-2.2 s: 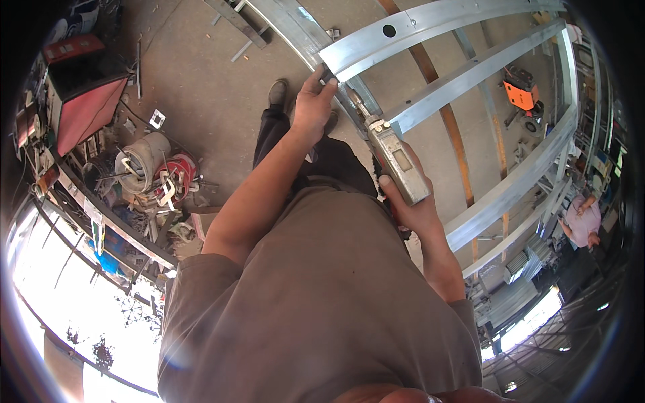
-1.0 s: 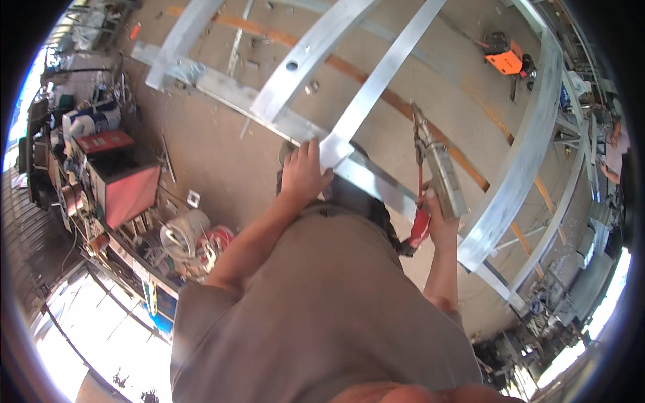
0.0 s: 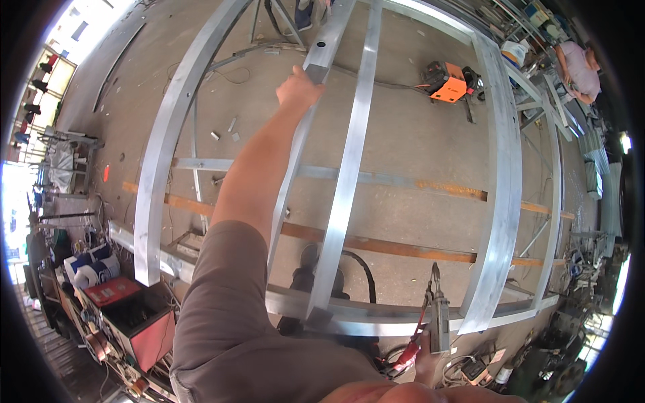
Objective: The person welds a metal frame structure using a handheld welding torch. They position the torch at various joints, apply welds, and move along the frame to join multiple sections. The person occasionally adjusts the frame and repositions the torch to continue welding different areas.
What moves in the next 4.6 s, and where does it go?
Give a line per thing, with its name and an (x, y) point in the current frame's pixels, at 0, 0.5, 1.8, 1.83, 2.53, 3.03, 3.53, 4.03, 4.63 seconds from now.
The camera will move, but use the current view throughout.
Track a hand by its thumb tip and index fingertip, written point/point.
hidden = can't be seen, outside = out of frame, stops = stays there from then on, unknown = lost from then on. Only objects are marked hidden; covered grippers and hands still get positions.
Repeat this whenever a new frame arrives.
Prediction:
handheld welding torch with red-taped grip: (438, 322) (438, 317) (315, 340) stops
left hand: (321, 88)/(297, 77) (312, 77)/(292, 64) (301, 348)/(308, 329) (300, 347)/(307, 328) unknown
right hand: (423, 333)/(424, 329) (422, 331)/(423, 326) (315, 358)/(311, 333) (314, 357)/(310, 333) (310, 354)/(306, 331) stops

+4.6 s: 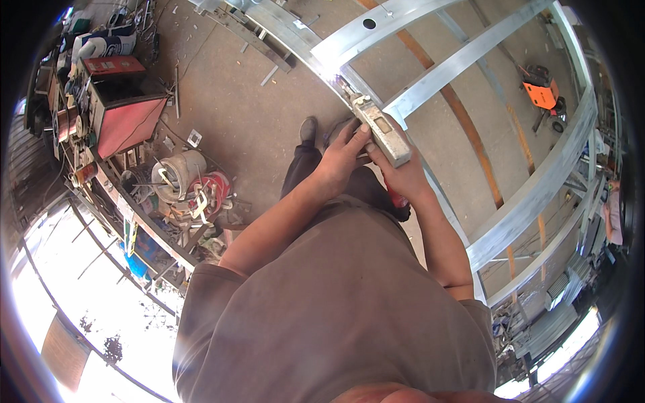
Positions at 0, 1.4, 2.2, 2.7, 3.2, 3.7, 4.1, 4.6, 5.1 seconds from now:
handheld welding torch with red-taped grip: (382, 132) (350, 141) (351, 140) (351, 141) (350, 141) (355, 165) (424, 207) (487, 186) (472, 169)
small square metal bracket: (396, 116) (396, 116) (396, 116) (396, 116) (396, 116) (396, 116) (396, 116) (394, 127) (403, 137)
left hand: (365, 124)/(363, 123) (344, 137)/(329, 124) (341, 134)/(330, 123) (342, 134)/(330, 124) (341, 135)/(331, 123) (350, 163)/(336, 141) (374, 151)/(363, 110) (376, 127)/(372, 105) (383, 127)/(377, 117)
right hand: (370, 148)/(379, 118) (339, 147)/(343, 135) (340, 146)/(343, 134) (340, 147)/(343, 134) (339, 147)/(344, 133) (342, 176)/(356, 157) (406, 217)/(408, 199) (479, 189)/(473, 187) (468, 174)/(463, 168)

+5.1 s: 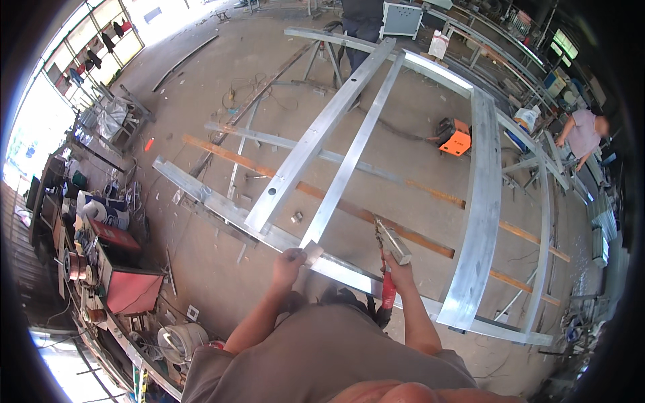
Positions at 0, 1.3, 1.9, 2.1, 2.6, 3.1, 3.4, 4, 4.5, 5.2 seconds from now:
handheld welding torch with red-taped grip: (392, 247) (363, 247) (363, 250) (361, 250) (360, 250) (327, 220) (327, 220) (327, 220) (327, 220) (358, 246)
small square metal bracket: (311, 253) (281, 241) (268, 248) (249, 244) (231, 208) (293, 205) (312, 209) (337, 197) (332, 193) (332, 193)
left hand: (304, 255)/(302, 251) (275, 244)/(279, 244) (258, 249)/(259, 249) (236, 245)/(239, 246) (218, 203)/(223, 206) (287, 208)/(293, 209) (297, 215)/(303, 218) (288, 244)/(288, 246) (291, 251)/(292, 252) (292, 274)/(293, 273)
right hand: (386, 252)/(386, 252) (364, 256)/(370, 258) (361, 259)/(367, 257) (361, 258)/(366, 258) (366, 270)/(379, 264) (339, 239)/(353, 225) (327, 220)/(330, 221) (346, 204)/(355, 202) (376, 219)/(392, 206) (362, 258)/(368, 260)

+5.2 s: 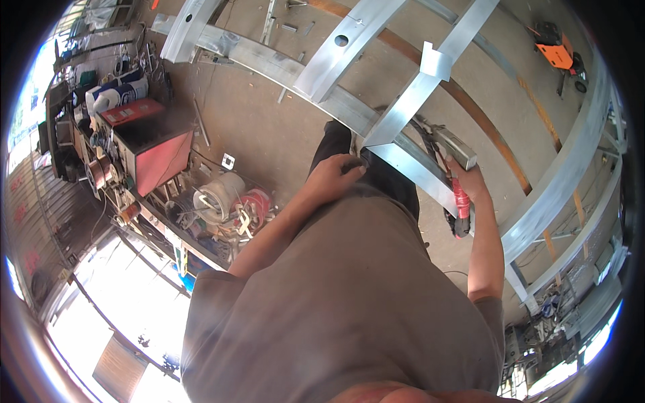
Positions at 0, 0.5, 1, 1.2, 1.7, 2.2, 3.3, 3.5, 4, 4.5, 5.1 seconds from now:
handheld welding torch with red-taped grip: (455, 154) (391, 140) (316, 130) (309, 131) (310, 132) (306, 136) (305, 137) (306, 137) (308, 140) (321, 147) (307, 152)
left hand: (363, 172)/(361, 164) (404, 203)/(416, 169) (403, 182)/(415, 153) (400, 180)/(414, 150) (401, 183)/(414, 153) (402, 184)/(413, 154) (403, 185)/(414, 155) (402, 186)/(415, 155) (406, 187)/(418, 162) (407, 197)/(420, 166) (338, 204)/(364, 169)
right hand: (448, 159)/(450, 157) (427, 170)/(432, 160) (369, 151)/(379, 125) (371, 148)/(378, 133) (372, 150)/(379, 141) (366, 154)/(376, 129) (363, 153)/(373, 139) (365, 154)/(376, 141) (367, 157)/(379, 144) (385, 165)/(390, 145) (321, 185)/(353, 138)

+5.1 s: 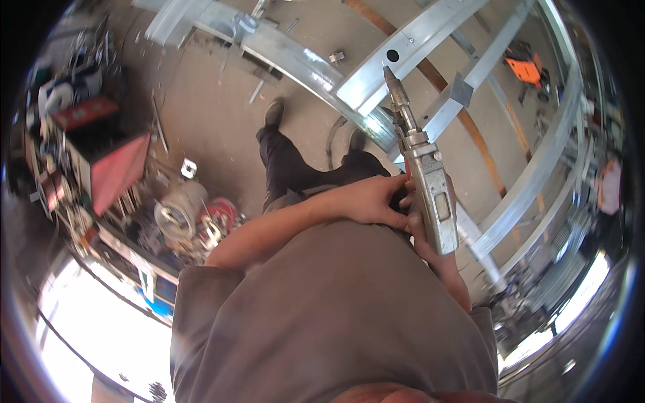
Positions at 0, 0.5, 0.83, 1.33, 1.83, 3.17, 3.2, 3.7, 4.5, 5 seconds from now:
handheld welding torch with red-taped grip: (428, 191) (419, 338) (340, 332) (255, 217) (261, 114) (280, 120) (280, 119) (273, 131) (334, 272) (357, 292)
galvanized beam with round holes: (428, 30) (428, 30) (428, 30) (428, 30) (428, 30) (428, 30) (428, 30) (428, 30) (461, 32) (464, 61)
left hand: (405, 229)/(413, 192) (280, 274)/(325, 257) (212, 233)/(244, 208) (142, 171)/(159, 146) (157, 83)/(173, 65) (161, 77)/(178, 62) (161, 77)/(178, 62) (157, 83)/(174, 65) (393, 47)/(382, 49) (380, 69)/(371, 65)
right hand: (402, 215)/(425, 168) (374, 382)/(430, 297) (337, 359)/(357, 326) (255, 221)/(265, 202) (256, 99)/(266, 97) (274, 104)/(289, 105) (274, 104)/(289, 105) (265, 109)/(276, 109) (331, 276)/(334, 257) (352, 296)/(356, 277)

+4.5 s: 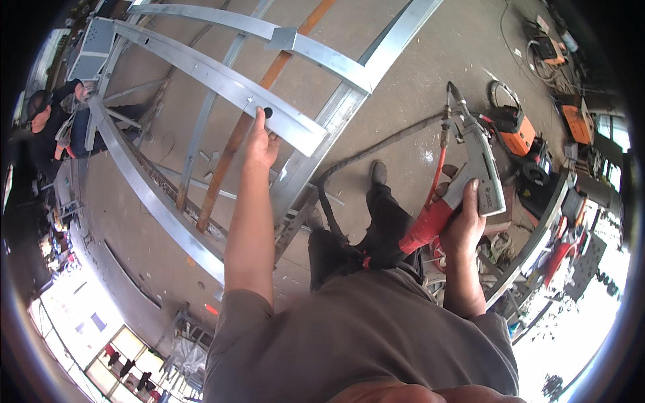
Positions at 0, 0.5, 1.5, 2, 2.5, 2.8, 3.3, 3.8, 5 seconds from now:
handheld welding torch with red-taped grip: (474, 171) (506, 142) (388, 190) (380, 184) (380, 183) (380, 181) (380, 179) (380, 179) (379, 184)
galvanized beam with round holes: (215, 77) (234, 70) (244, 70) stops
left hand: (260, 110)/(268, 113) (284, 116)/(286, 119) (331, 169)/(330, 156) (336, 207)/(349, 181) (347, 216)/(355, 185) (349, 215)/(357, 183) (349, 213)/(357, 183) (350, 211)/(358, 182) (347, 219)/(353, 188)
right hand: (474, 178)/(460, 167) (507, 150)/(490, 140) (375, 189)/(376, 185) (366, 183)/(367, 179) (366, 184)/(369, 179) (366, 182)/(370, 178) (367, 180)/(370, 177) (367, 180)/(368, 177) (365, 185)/(368, 182)

